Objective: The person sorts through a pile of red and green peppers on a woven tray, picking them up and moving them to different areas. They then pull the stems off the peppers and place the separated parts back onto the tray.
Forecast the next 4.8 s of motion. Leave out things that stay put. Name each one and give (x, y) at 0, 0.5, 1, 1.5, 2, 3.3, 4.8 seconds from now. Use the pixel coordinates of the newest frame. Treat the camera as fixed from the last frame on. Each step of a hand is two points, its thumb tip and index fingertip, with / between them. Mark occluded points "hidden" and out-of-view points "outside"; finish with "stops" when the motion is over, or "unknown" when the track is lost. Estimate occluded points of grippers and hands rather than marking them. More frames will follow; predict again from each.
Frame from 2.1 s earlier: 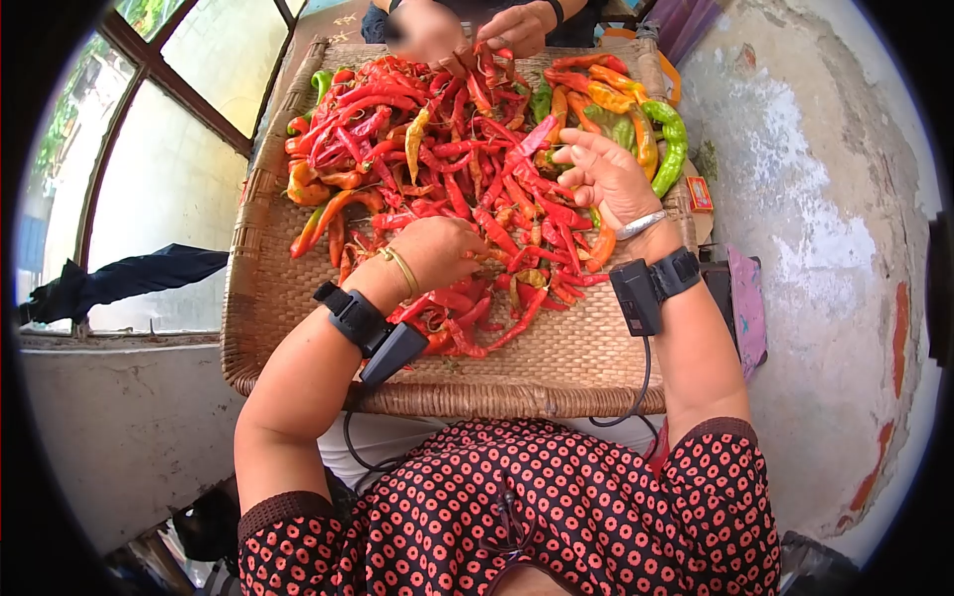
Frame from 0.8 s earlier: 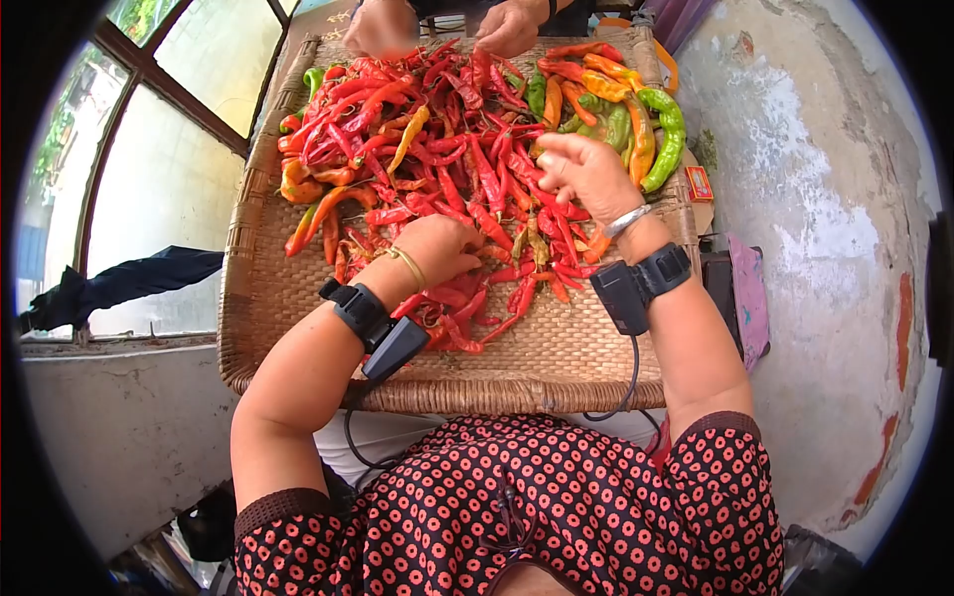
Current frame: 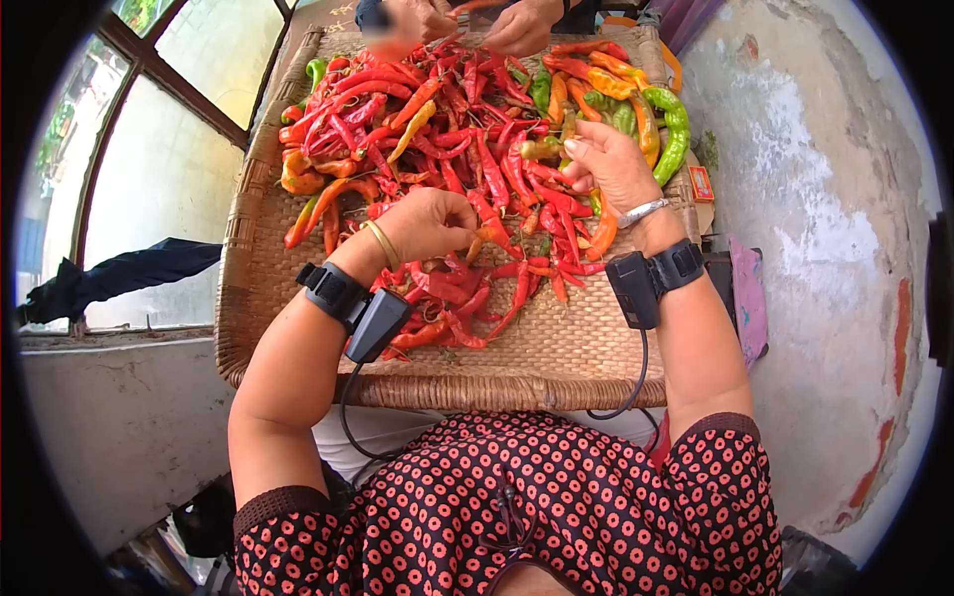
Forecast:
long thin red pepper: (516, 301) (516, 301) (516, 301) (516, 301) (516, 301) (516, 301) (537, 284)
left hand: (467, 242)/(463, 240) (481, 224)/(478, 228) (451, 278)/(456, 261) (438, 276)/(448, 263) (444, 193)/(441, 197) (534, 256)/(531, 245) (522, 246)/(518, 243)
right hand: (561, 149)/(556, 142) (508, 254)/(501, 250) (532, 243)/(521, 227) (538, 238)/(535, 238) (551, 177)/(563, 195) (577, 244)/(584, 232) (551, 241)/(543, 237)

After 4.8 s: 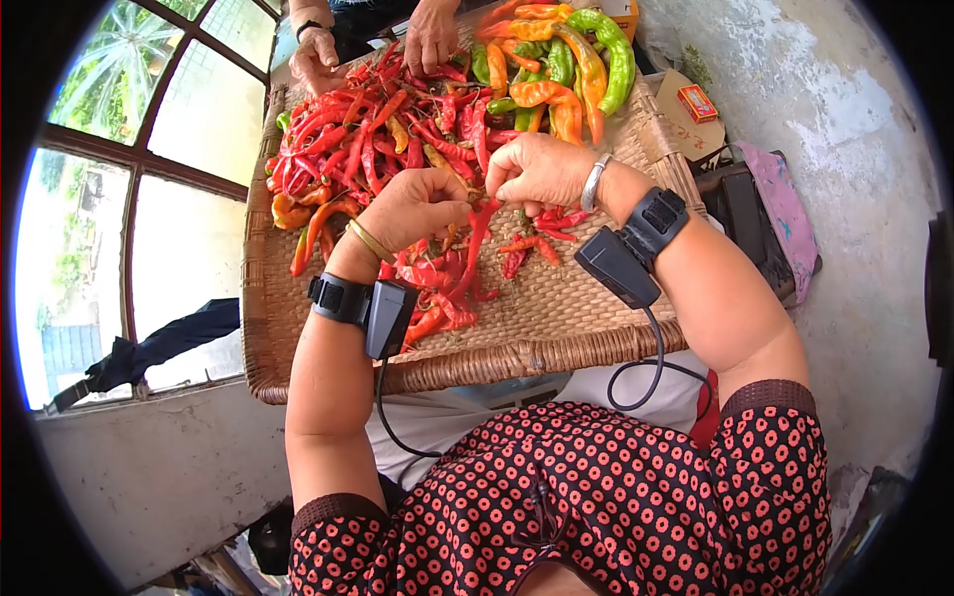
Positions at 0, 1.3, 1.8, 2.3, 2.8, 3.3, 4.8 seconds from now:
left hand: (468, 212)/(463, 210) (455, 198)/(454, 188) (448, 227)/(430, 221) (449, 163)/(452, 149) (461, 225)/(471, 205) (449, 225)/(439, 222) (437, 162)/(442, 170)
right hand: (498, 198)/(494, 197) (534, 261)/(539, 246) (511, 194)/(500, 181) (508, 254)/(477, 231) (529, 247)/(516, 243) (481, 164)/(465, 163) (536, 235)/(517, 228)

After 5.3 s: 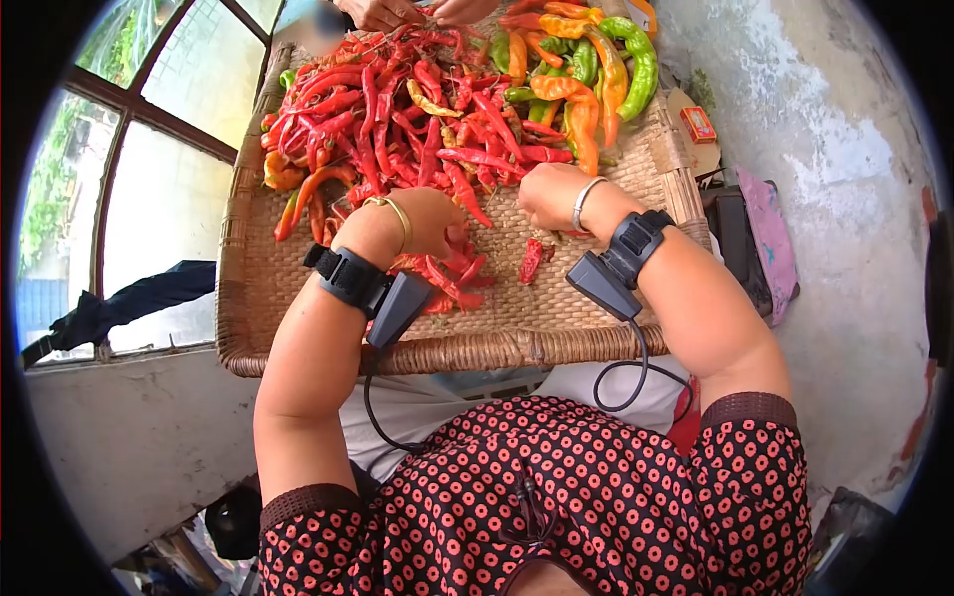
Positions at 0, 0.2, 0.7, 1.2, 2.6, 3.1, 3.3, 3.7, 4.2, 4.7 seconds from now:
long tapered red pepper: (465, 194) (465, 194) (465, 194) (465, 194) (465, 194) (465, 194) (465, 194) (465, 194) (476, 201) (488, 210)
curved red pepper: hidden hidden (570, 218) hidden (557, 223) (544, 222) (544, 187) hidden hidden hidden
left hand: (447, 258)/(449, 239) (439, 249)/(443, 234) (458, 120)/(462, 97) (478, 244)/(485, 226) (464, 236)/(467, 225) (449, 239)/(457, 224) (450, 237)/(456, 223) (451, 236)/(458, 224) (453, 236)/(457, 224) (449, 211)/(447, 207)
right hand: (547, 207)/(539, 204) (542, 209)/(536, 210) (533, 162)/(526, 155) (568, 217)/(567, 207) (541, 198)/(549, 182) (540, 194)/(546, 194) (528, 144)/(533, 142) (558, 161)/(560, 159) (532, 113)/(527, 113) (541, 256)/(526, 239)

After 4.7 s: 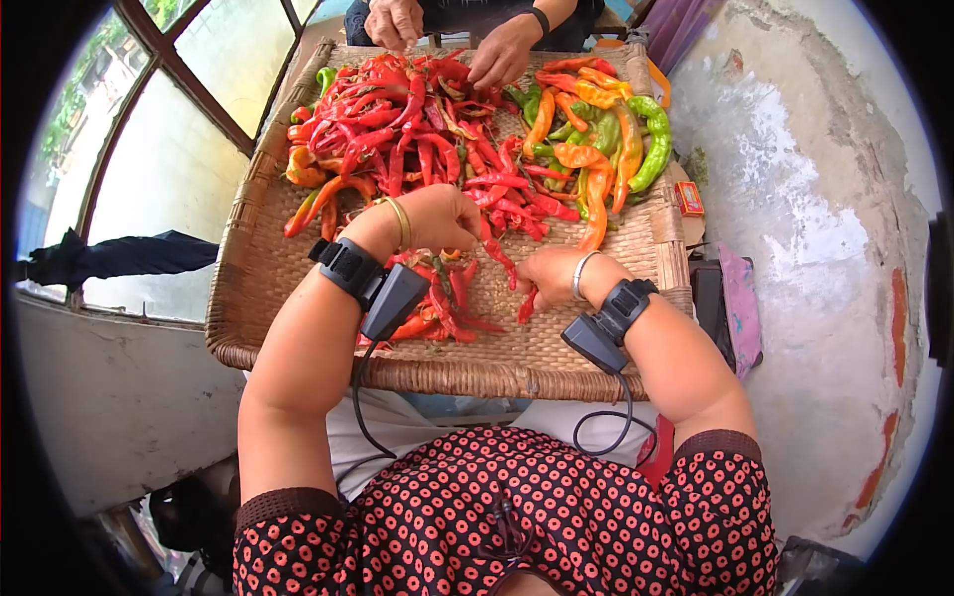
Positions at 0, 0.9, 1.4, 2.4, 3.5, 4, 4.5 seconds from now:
long tapered red pepper: (499, 256) (525, 275) stops
left hand: (469, 251)/(466, 247) (484, 223)/(493, 183) (496, 225)/(502, 216) (490, 222)/(500, 199) (439, 272)/(448, 261) (456, 220)/(453, 211) (462, 230)/(455, 220)
right hand: (538, 306)/(526, 288) (527, 252)/(522, 235) (557, 229)/(568, 225) (532, 251)/(521, 218) (530, 268)/(516, 251) (511, 225)/(503, 209) (470, 217)/(473, 215)

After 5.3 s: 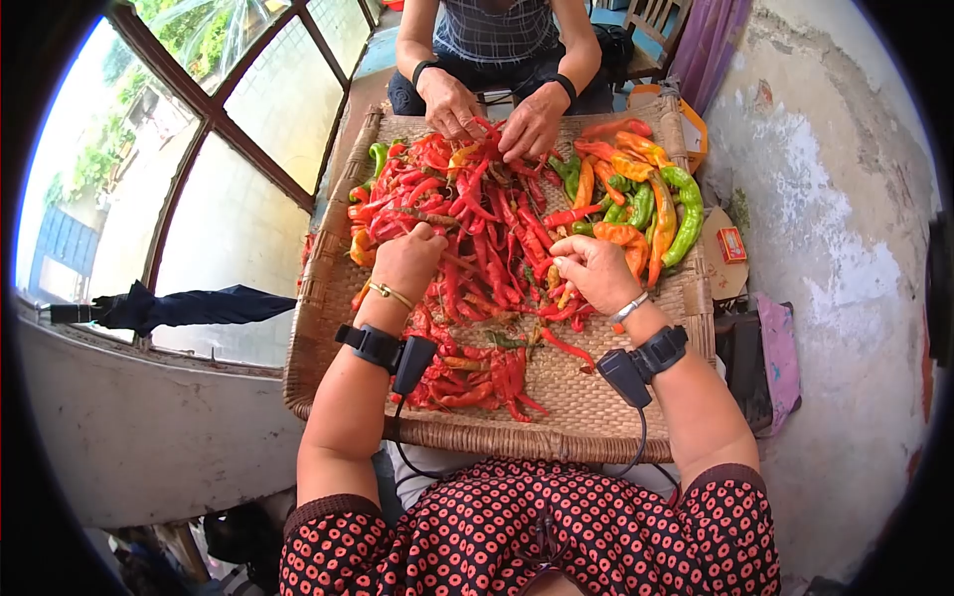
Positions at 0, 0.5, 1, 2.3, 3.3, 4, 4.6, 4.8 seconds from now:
left hand: (435, 255)/(437, 247) (504, 299)/(506, 284) (441, 259)/(434, 239) (485, 261)/(487, 262) (489, 288)/(486, 262) (477, 344)/(472, 328) (507, 351)/(494, 344) (506, 349)/(494, 340)
right hand: (558, 260)/(556, 255) (537, 307)/(531, 295) (567, 261)/(568, 248) (542, 280)/(545, 265) (576, 264)/(583, 267) (545, 307)/(552, 303) (506, 334)/(507, 327) (519, 318)/(524, 315)

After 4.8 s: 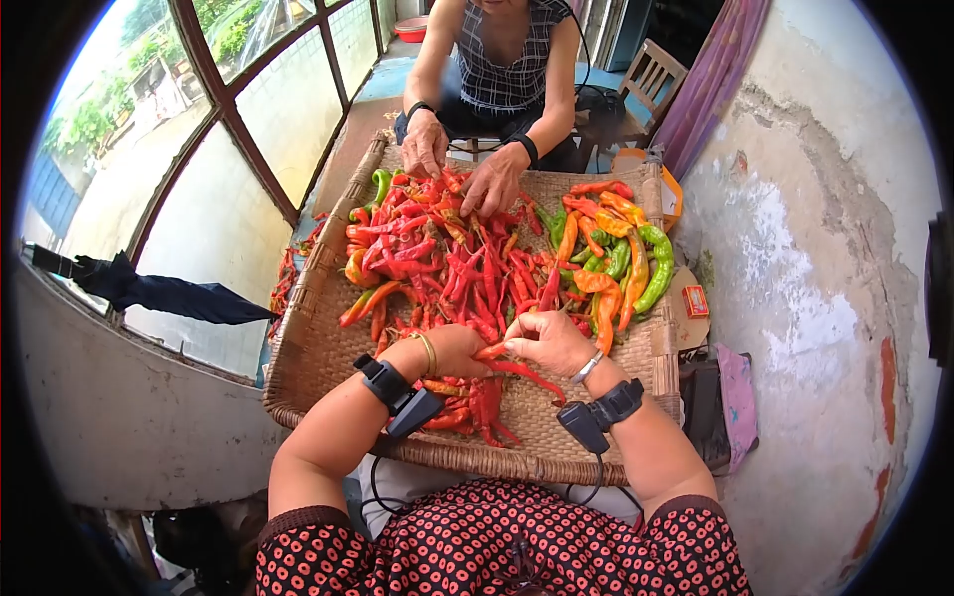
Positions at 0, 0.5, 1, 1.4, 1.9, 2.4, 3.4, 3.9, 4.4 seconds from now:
slender red pepper: (495, 352) (512, 336) (515, 335) (555, 297) hidden hidden hidden hidden hidden
left hand: (490, 375)/(478, 367) (493, 347)/(488, 348) (473, 310)/(468, 298) (434, 288)/(449, 238) (434, 277)/(439, 269) (430, 329)/(434, 325) (444, 324)/(447, 307) (484, 355)/(492, 347) (473, 351)/(471, 344)
right hand: (509, 346)/(512, 344) (560, 298)/(570, 271) (534, 332)/(535, 325) (559, 304)/(563, 287) (542, 320)/(543, 318) (538, 331)/(542, 326) (535, 341)/(539, 335) (515, 342)/(511, 327) (542, 325)/(547, 328)

